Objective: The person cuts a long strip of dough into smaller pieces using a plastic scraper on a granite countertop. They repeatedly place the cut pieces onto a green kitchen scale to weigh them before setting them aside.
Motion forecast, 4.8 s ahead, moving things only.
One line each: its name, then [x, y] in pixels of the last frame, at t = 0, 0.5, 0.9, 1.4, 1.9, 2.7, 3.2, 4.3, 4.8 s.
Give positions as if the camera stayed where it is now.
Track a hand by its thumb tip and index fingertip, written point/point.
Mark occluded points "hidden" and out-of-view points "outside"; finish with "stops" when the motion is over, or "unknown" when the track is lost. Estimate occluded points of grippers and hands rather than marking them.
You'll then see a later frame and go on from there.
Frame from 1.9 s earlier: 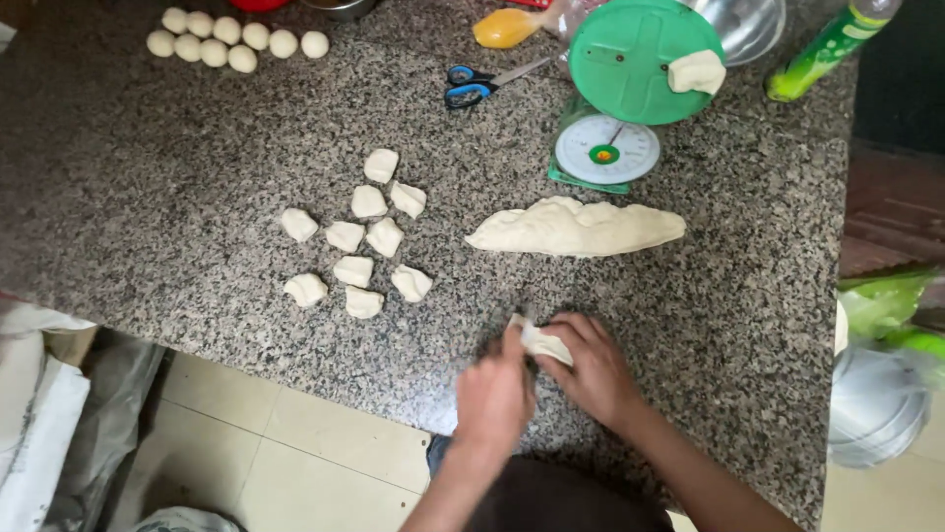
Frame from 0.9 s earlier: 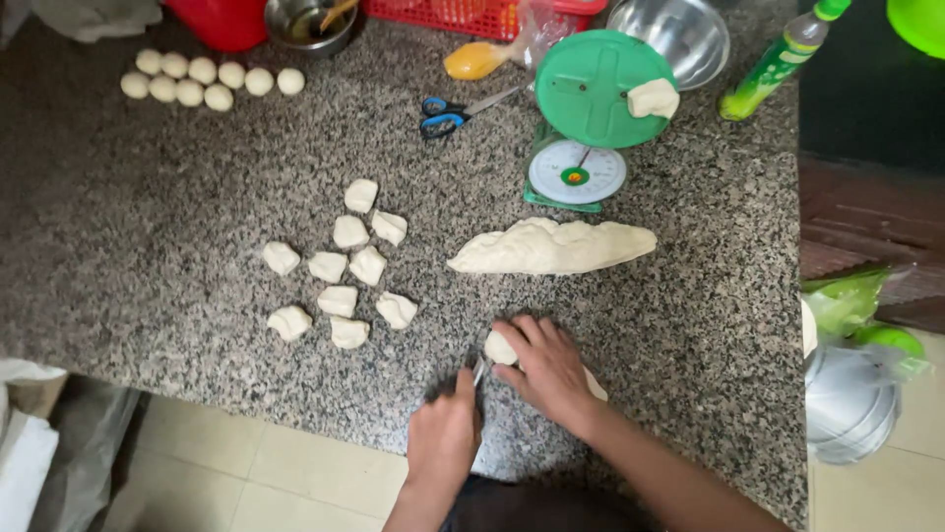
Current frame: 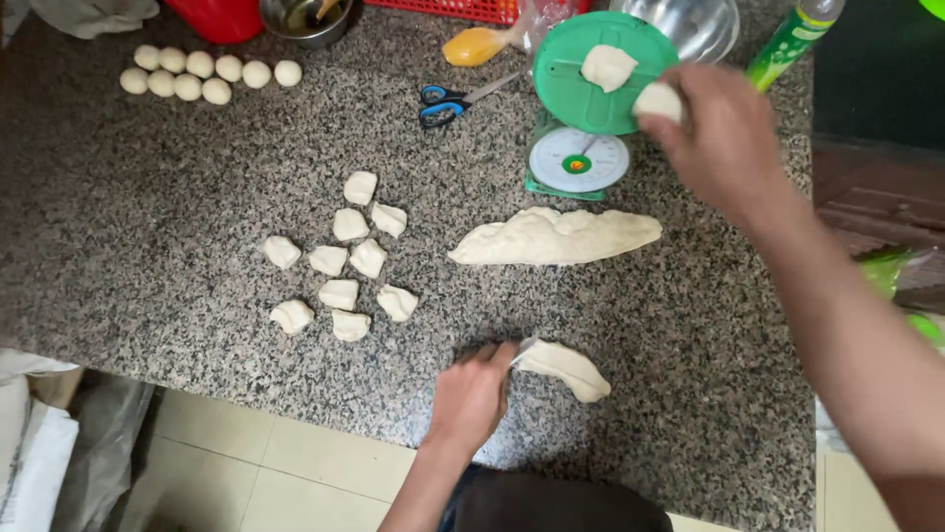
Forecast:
white plastic dough scraper: [521, 352] [527, 335] [479, 363] [461, 385] [451, 383] [443, 358] [436, 334] [502, 301] [459, 353]
short dough strip: [565, 366] [565, 366] [565, 366] [565, 366] [552, 363] [533, 359] [475, 331] hidden hidden
small dough piece: [659, 103] [559, 252] [511, 331] [514, 286] [474, 309] [307, 218] stops
left hand: [484, 366]/[513, 355] [506, 351]/[517, 343] [471, 359]/[482, 346] [445, 402]/[448, 369] [443, 411]/[435, 373] [432, 384]/[428, 359] [442, 364]/[432, 345] [495, 326]/[494, 303] [446, 389]/[446, 366]
right hand: [638, 118]/[663, 91] [560, 253]/[560, 241] [499, 330]/[495, 317] [506, 298]/[496, 279] [457, 329]/[455, 304] [532, 376]/[553, 326] [469, 344]/[492, 320] [510, 351]/[495, 320] [470, 342]/[455, 320]

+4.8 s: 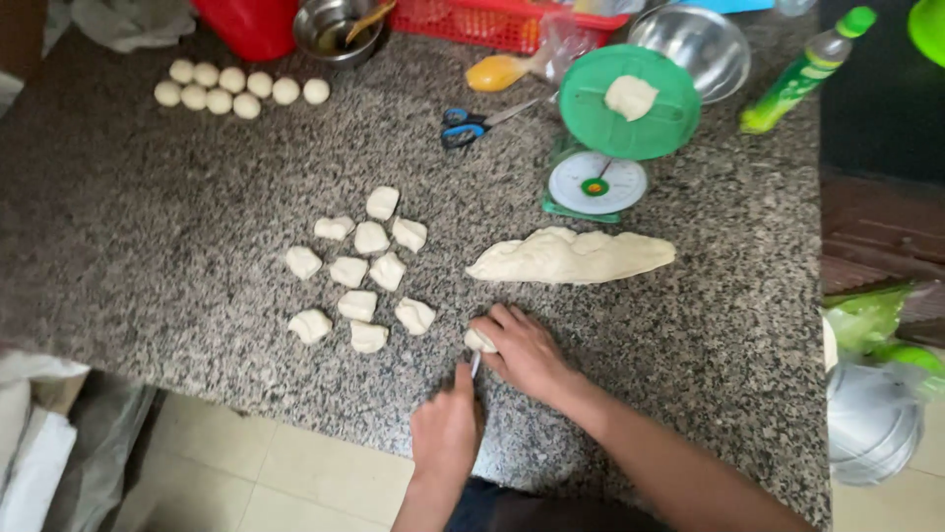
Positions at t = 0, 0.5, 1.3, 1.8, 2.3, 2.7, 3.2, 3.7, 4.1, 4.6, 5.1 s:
white plastic dough scraper: [475, 364] [469, 345] [488, 356] [550, 367] [555, 357] [460, 373] [482, 372] [536, 354] [540, 349] [497, 390] [487, 356]
short dough strip: hidden [524, 359] [524, 359] [524, 359] [524, 359] [524, 359] [524, 359] [527, 352] [545, 364] stops
small dough piece: [631, 98] [631, 98] [597, 149] [579, 396] [583, 407] [513, 210] [430, 198] stops
small dough piece: [480, 338] [661, 125] [669, 122] stops
small dough piece: hidden hidden hidden hidden hidden hidden hidden hidden [515, 344] [515, 344] [584, 143]
left hand: [462, 399]/[463, 376] [466, 383]/[456, 352] [474, 384]/[477, 368] [546, 405]/[535, 368] [551, 385]/[543, 368] [466, 395]/[450, 379] [486, 403]/[465, 369] [507, 388]/[527, 366] [532, 388]/[527, 351] [489, 425]/[484, 397] [475, 392]/[479, 369]
right hand: [487, 354]/[473, 331] [653, 143]/[692, 80] [587, 157]/[612, 117] [575, 412]/[566, 390] [571, 418]/[576, 403] [525, 205]/[518, 171] [526, 332]/[528, 312] [535, 369]/[535, 355] [539, 372]/[533, 344] [516, 361]/[528, 317] [569, 159]/[581, 114]

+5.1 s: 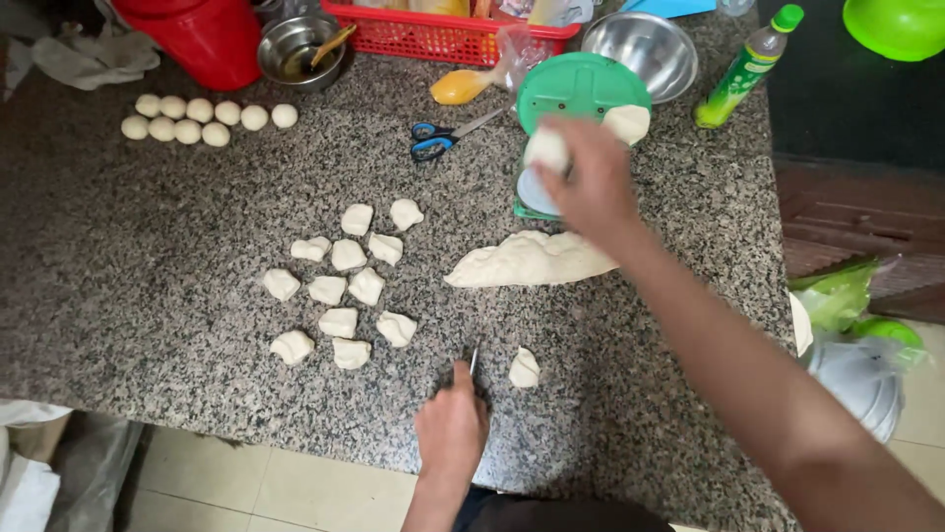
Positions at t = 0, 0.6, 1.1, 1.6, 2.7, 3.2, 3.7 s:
white plastic dough scraper: [472, 364] [470, 367] [462, 365] [464, 364] [626, 249] [644, 236] [653, 209]
short dough strip: [524, 368] [524, 368] [524, 368] [536, 331] [627, 113] stops
small dough piece: [628, 124] [581, 111] [417, 289] stops
small dough piece: [546, 149] [565, 122] [580, 102] [580, 102] [721, 192] [655, 270] hidden
left hand: [463, 400]/[466, 377] [464, 397]/[457, 370] [463, 396]/[450, 373] [462, 392]/[451, 369] [624, 271]/[617, 253] [655, 270]/[632, 243] [655, 246]/[638, 208]
right hand: [533, 165]/[540, 122] [564, 121]/[588, 79] [490, 305]/[488, 298] [536, 341]/[531, 325] [745, 177]/[723, 172] [661, 276]/[646, 251] [648, 269]/[643, 246]

